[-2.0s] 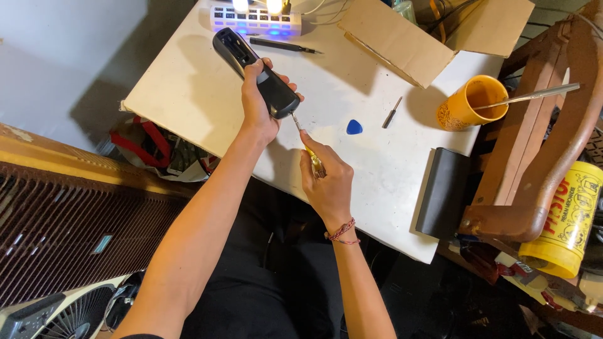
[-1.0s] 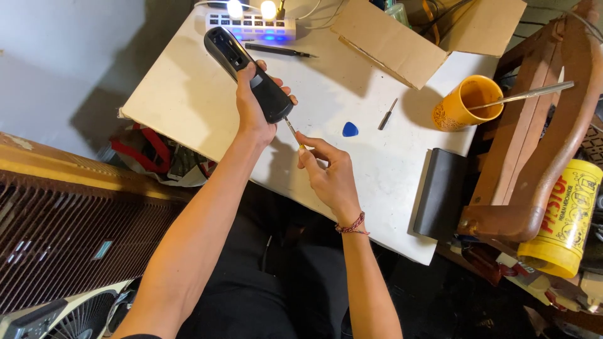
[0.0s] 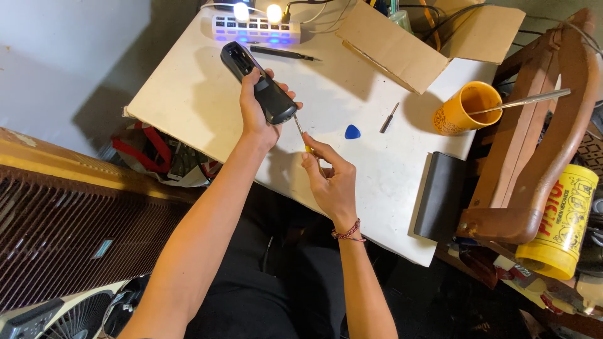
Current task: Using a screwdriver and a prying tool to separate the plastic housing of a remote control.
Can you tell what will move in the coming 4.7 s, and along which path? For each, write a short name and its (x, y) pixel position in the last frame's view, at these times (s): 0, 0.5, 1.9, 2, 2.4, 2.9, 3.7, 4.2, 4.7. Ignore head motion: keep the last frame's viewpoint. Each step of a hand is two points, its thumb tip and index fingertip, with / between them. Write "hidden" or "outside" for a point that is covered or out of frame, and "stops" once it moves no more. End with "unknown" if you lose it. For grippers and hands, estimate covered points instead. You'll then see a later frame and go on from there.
black and grey remote control: (259, 83) (260, 80) (262, 80) (262, 80) (261, 82) (261, 82) (266, 81) (256, 81) (280, 83)
yellow and clear screwdriver: (309, 150) (308, 149) (308, 150) (308, 151) (309, 151) (309, 151) (303, 142) (293, 149) (326, 135)
left hand: (257, 70)/(270, 73) (258, 69)/(272, 73) (266, 69)/(275, 74) (273, 71)/(277, 77) (280, 82)/(277, 79) (280, 81)/(279, 80) (272, 69)/(276, 77) (273, 67)/(273, 82) (291, 74)/(298, 83)
right hand: (306, 154)/(304, 136) (304, 156)/(302, 136) (306, 156)/(303, 138) (306, 157)/(303, 138) (306, 157)/(304, 138) (308, 157)/(306, 142) (310, 147)/(302, 125) (292, 157)/(289, 134) (298, 142)/(318, 120)

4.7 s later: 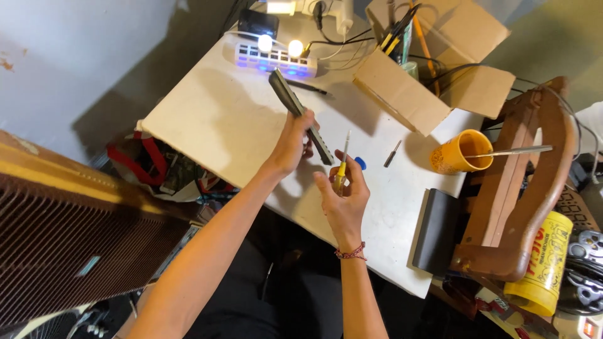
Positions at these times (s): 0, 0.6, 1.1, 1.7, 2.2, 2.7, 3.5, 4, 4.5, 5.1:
black and grey remote control: (301, 117) (313, 119) (302, 129) (309, 120) (321, 125) (322, 128) (320, 132) (316, 127) (320, 121) (338, 134)
yellow and clear screwdriver: (342, 169) (350, 159) (351, 148) (362, 161) (365, 170) (368, 172) (372, 170) (364, 169) (368, 154) (363, 141)
left hand: (314, 110)/(315, 118) (335, 144)/(298, 90) (316, 144)/(326, 126) (338, 142)/(326, 109) (338, 143)/(324, 106) (336, 143)/(328, 119) (337, 147)/(333, 132) (341, 140)/(329, 128) (343, 134)/(335, 121) (352, 141)/(348, 131)
right hand: (315, 175)/(335, 155) (332, 160)/(341, 152) (338, 156)/(349, 133) (354, 169)/(356, 143) (356, 175)/(356, 146) (366, 177)/(358, 156) (369, 164)/(350, 138) (367, 174)/(349, 144) (364, 162)/(360, 135) (347, 163)/(356, 158)

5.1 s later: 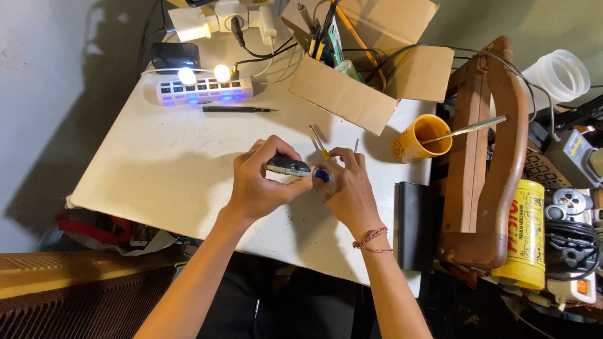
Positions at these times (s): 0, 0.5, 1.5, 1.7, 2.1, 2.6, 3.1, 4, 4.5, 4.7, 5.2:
black and grey remote control: (286, 167) (274, 164) (276, 164) (278, 167) (277, 168) (274, 168) (277, 167) (277, 164) (275, 162) (270, 156) (267, 154)
blue triangular prying pick: (322, 175) hidden hidden hidden (276, 179) (267, 180) hidden hidden (255, 161) (246, 153) (242, 152)
left hand: (304, 168)/(296, 163) (298, 169)/(285, 162) (312, 169)/(280, 166) (314, 171)/(281, 168) (314, 170)/(280, 168) (302, 169)/(276, 168) (298, 165)/(280, 168) (313, 168)/(277, 166) (305, 159)/(280, 159) (298, 149)/(271, 154) (293, 146)/(268, 153)
right hand: (312, 180)/(321, 171) (311, 163)/(322, 161) (302, 171)/(295, 170) (302, 170)/(297, 171) (301, 174)/(303, 170) (292, 177)/(290, 171) (301, 167)/(288, 181) (297, 168)/(295, 166) (294, 159)/(288, 168) (286, 145)/(275, 166) (281, 141)/(277, 169)

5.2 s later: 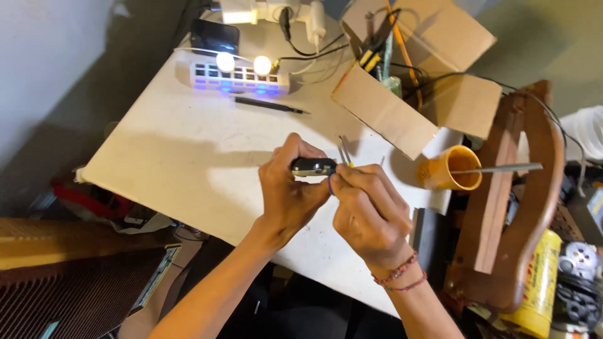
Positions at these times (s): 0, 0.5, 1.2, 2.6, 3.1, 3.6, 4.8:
black and grey remote control: (313, 167) (317, 167) (314, 175) (307, 174) (324, 181) (331, 183) (325, 180)
blue triangular prying pick: (332, 185) (339, 181) (367, 178) (359, 179) (367, 186) stops
left hand: (341, 163)/(316, 167) (349, 171)/(318, 171) (344, 181)/(321, 179) (349, 187)/(310, 178) (351, 193)/(324, 180) (353, 195)/(330, 182) (335, 169)/(330, 185)
right hand: (347, 165)/(332, 191) (354, 164)/(346, 188) (366, 178)/(358, 176) (368, 184)/(356, 167) (359, 197)/(365, 177) (367, 186)/(363, 181) (362, 177)/(355, 178)

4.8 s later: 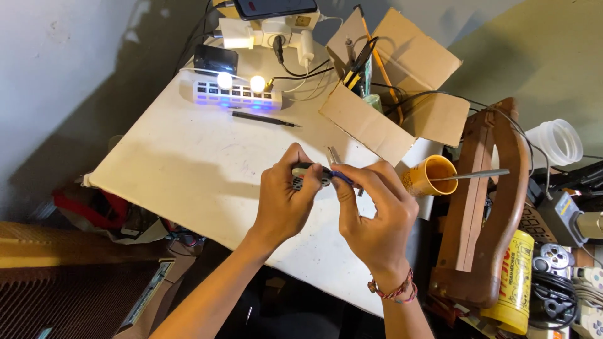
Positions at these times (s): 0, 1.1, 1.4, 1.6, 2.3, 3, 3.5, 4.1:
black and grey remote control: (309, 175) (314, 173) (313, 173) (313, 175) (304, 165) (307, 167) (299, 172) (293, 175)
blue triangular prying pick: (342, 177) (337, 171) (337, 173) (339, 175) (331, 162) (328, 163) (340, 183) (338, 188)
left hand: (317, 166)/(314, 180) (326, 165)/(315, 175) (324, 167)/(314, 175) (325, 172)/(312, 178) (315, 157)/(305, 169) (311, 156)/(309, 166) (300, 161)/(301, 174) (286, 151)/(295, 170)
right hand: (339, 168)/(332, 169) (358, 167)/(338, 177) (352, 164)/(340, 173) (350, 169)/(340, 177) (348, 164)/(339, 173) (331, 157)/(327, 167) (337, 182)/(333, 181) (341, 191)/(341, 176)

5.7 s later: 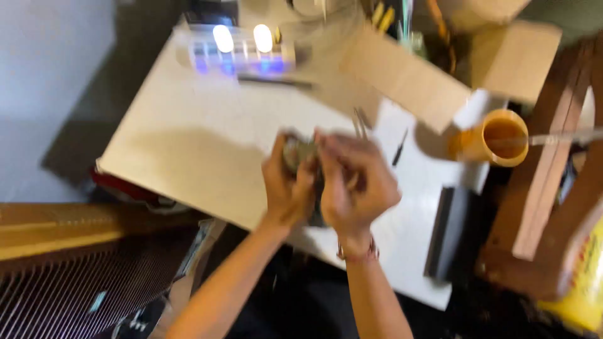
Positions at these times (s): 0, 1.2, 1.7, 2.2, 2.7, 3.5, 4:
black and grey remote control: (305, 165) (304, 147) (332, 149) (321, 142) (309, 159) (296, 153) (303, 157)
yellow and clear screwdriver: (364, 137) (364, 137) (364, 137) (364, 137) (372, 159) (388, 160) (398, 165)
blue triangular prying pick: hidden (348, 191) (395, 207) (390, 194) (344, 191) stops
left hand: (303, 184)/(302, 186) (297, 117)/(302, 138) (339, 128)/(333, 143) (360, 134)/(331, 132) (303, 115)/(292, 123) (297, 145)/(264, 142) (332, 169)/(322, 142)
right hand: (315, 177)/(310, 183) (329, 166)/(329, 169) (363, 169)/(359, 172) (366, 171)/(375, 163) (384, 183)/(391, 173) (386, 176)/(395, 172) (396, 180)/(405, 176)

